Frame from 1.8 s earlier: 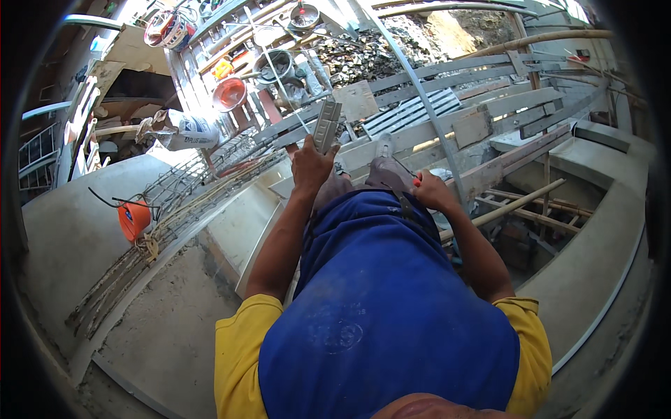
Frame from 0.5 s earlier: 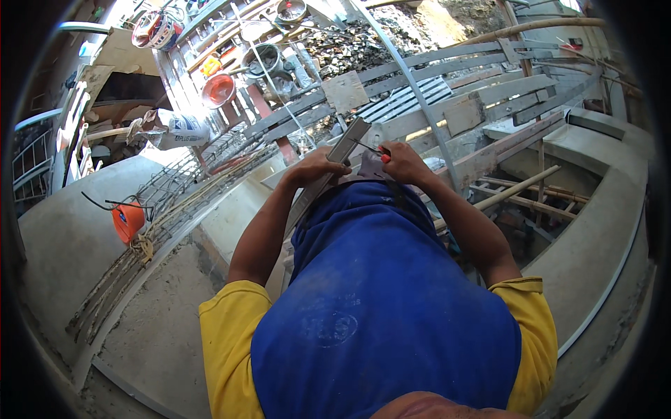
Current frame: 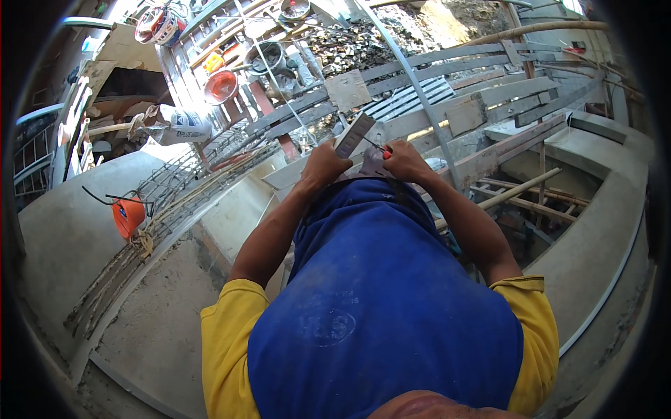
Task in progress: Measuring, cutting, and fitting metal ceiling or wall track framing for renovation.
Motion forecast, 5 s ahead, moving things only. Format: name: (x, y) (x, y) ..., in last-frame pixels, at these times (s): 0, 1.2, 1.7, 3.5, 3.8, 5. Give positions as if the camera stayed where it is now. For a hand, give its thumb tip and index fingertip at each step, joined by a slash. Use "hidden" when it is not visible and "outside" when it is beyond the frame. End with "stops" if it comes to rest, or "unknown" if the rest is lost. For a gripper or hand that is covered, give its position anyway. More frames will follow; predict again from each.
red-handled tin snips: (380, 149) (377, 152) (379, 153) (369, 149) (369, 145) (373, 163)
left hand: (351, 163)/(339, 150) (348, 164)/(340, 153) (351, 167)/(338, 156) (347, 164)/(338, 156) (343, 157)/(334, 146) (343, 172)/(336, 164)
right hand: (386, 159)/(388, 157) (369, 160)/(384, 154) (378, 164)/(385, 160) (369, 157)/(375, 153) (369, 155)/(376, 151) (367, 172)/(376, 161)

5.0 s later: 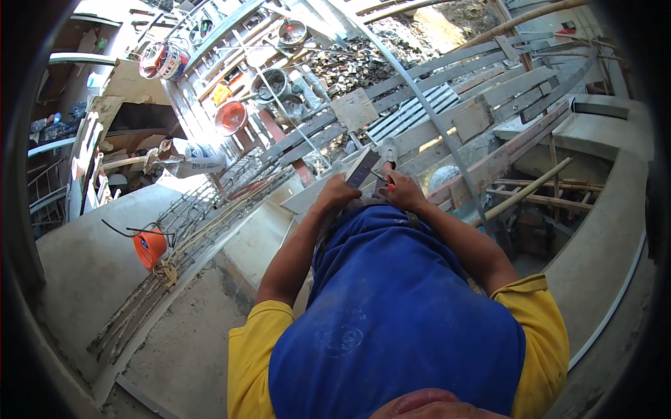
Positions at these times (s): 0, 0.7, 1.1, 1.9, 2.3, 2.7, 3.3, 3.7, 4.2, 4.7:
grey metal framing channel: (356, 178) (360, 170) (370, 163) (379, 154) (387, 145) (387, 144) (391, 144) (406, 133) (419, 107) (395, 51)
red-handled tin snips: (385, 181) (386, 172) (396, 163) (402, 155) (411, 147) (413, 148) (416, 148) (431, 138) (442, 117) (421, 68)
left hand: (357, 194)/(349, 186) (363, 183)/(353, 175) (374, 176)/(362, 166) (388, 163)/(366, 152) (390, 156)/(372, 145) (393, 155)/(373, 143) (395, 153)/(376, 141) (408, 140)/(390, 129) (421, 117)/(405, 102) (398, 58)/(383, 46)
right hand: (380, 191)/(388, 180) (385, 180)/(392, 171) (398, 171)/(400, 161) (406, 165)/(410, 160) (414, 157)/(419, 155) (414, 155)/(421, 152) (418, 155)/(424, 152) (438, 144)/(438, 139) (450, 127)/(451, 126) (424, 77)/(422, 78)

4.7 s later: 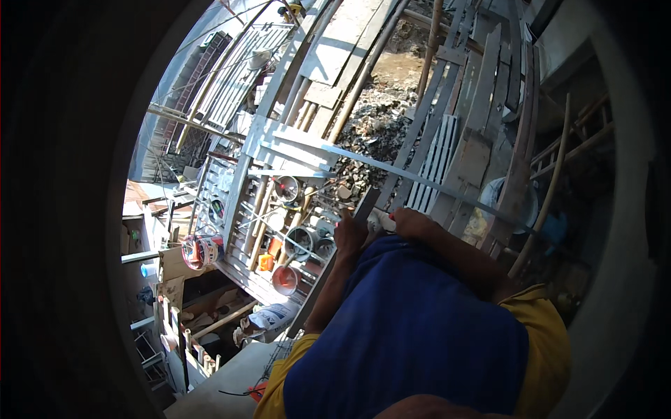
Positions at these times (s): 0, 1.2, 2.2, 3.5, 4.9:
grey metal framing channel: (361, 215) (306, 183) (333, 206) (372, 199) (371, 209)
red-handled tin snips: (389, 214) (422, 228) (426, 208) (401, 212) (397, 218)
left hand: (366, 221)/(350, 216) (329, 153)/(320, 149) (377, 215)/(369, 210) (367, 208)/(379, 185) (365, 222)/(365, 211)
right hand: (395, 224)/(396, 219) (414, 247)/(425, 234) (439, 212)/(441, 203) (400, 227)/(405, 224) (387, 233)/(401, 229)

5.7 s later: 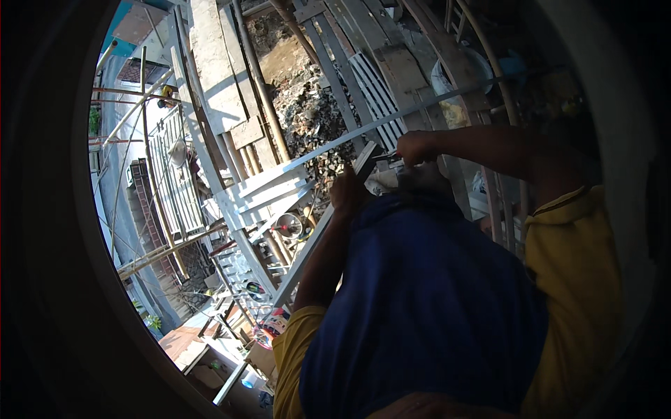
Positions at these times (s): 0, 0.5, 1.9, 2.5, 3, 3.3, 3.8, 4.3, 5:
grey metal framing channel: (327, 218) (338, 173) (330, 211) (314, 212) (323, 226) (330, 234) (318, 210) (357, 171) (345, 196)
red-handled tin snips: (391, 156) (402, 168) (388, 160) (393, 148) (401, 171) (406, 180) (405, 131) (388, 164) (385, 157)
left hand: (359, 182)/(351, 175) (343, 186)/(336, 186) (362, 188)/(350, 176) (352, 193)/(345, 181) (359, 211)/(353, 200) (365, 217)/(364, 206) (340, 188)/(324, 181) (359, 182)/(349, 164) (364, 186)/(353, 161)
right hand: (408, 166)/(415, 164) (424, 184)/(423, 180) (404, 184)/(408, 178) (412, 147)/(409, 140) (423, 183)/(424, 178) (431, 192)/(432, 190) (422, 145)/(418, 134) (397, 179)/(400, 171) (387, 171)/(398, 162)

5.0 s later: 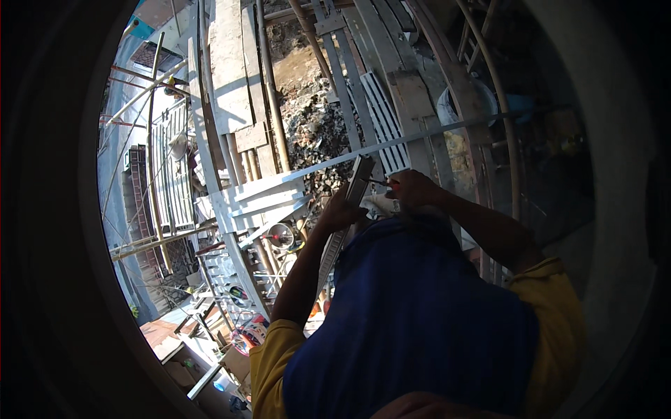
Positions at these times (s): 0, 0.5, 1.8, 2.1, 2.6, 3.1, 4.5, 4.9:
grey metal framing channel: (344, 218) (358, 192) (364, 202) (371, 208) (366, 216) (340, 229) (321, 220) (326, 220)
red-handled tin snips: (386, 183) (390, 183) (404, 154) (410, 166) (401, 172) (391, 177) (384, 118) (377, 115)
left hand: (363, 210)/(355, 184) (362, 201)/(355, 192) (375, 202)/(367, 207) (386, 216)/(370, 200) (376, 229)/(369, 208) (359, 211)/(352, 207) (303, 165)/(329, 177) (311, 161)/(336, 180)
right hand: (386, 197)/(397, 189) (392, 202)/(401, 192) (418, 145)/(416, 138) (426, 168)/(426, 159) (425, 181)/(419, 174) (397, 190)/(403, 179) (400, 119)/(402, 102) (392, 112)/(395, 97)

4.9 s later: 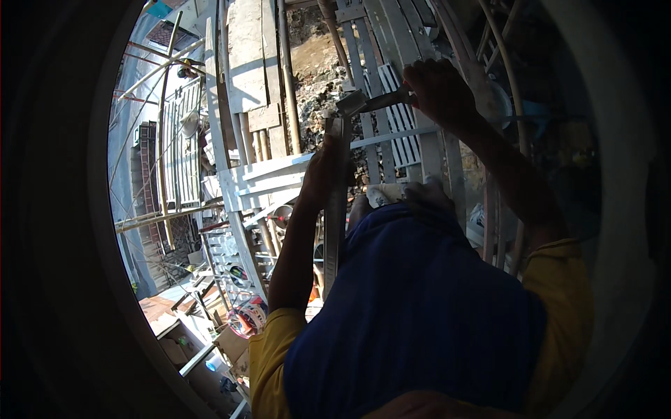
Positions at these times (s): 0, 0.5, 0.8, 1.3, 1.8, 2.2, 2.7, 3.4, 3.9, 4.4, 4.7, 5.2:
grey metal framing channel: (335, 197) (331, 199) (339, 195) (337, 204) (338, 209) (341, 212) (341, 212) (333, 203) (331, 208) (334, 202) stops
red-handled tin snips: (394, 97) (371, 128) (388, 97) (392, 114) (391, 119) (390, 126) (389, 126) (364, 150) (375, 144) (386, 121) (375, 140) (380, 133)
left hand: (326, 137)/(349, 159) (325, 129)/(337, 157) (330, 135)/(344, 162) (339, 140)/(350, 169) (333, 144)/(346, 172) (335, 152)/(345, 176) (338, 151)/(347, 175) (330, 137)/(334, 157) (339, 151)/(337, 163) (343, 151)/(338, 159) (342, 132)/(336, 148) (351, 149)/(340, 154)
right hand: (408, 95)/(412, 81) (386, 140)/(391, 129) (401, 94)/(403, 83) (405, 108)/(407, 97) (402, 118)/(406, 110) (402, 124)/(405, 115) (402, 123)/(405, 112) (376, 163)/(378, 153) (388, 151)/(391, 143) (399, 128)/(401, 119) (386, 156)/(387, 145) (396, 138)/(399, 132)

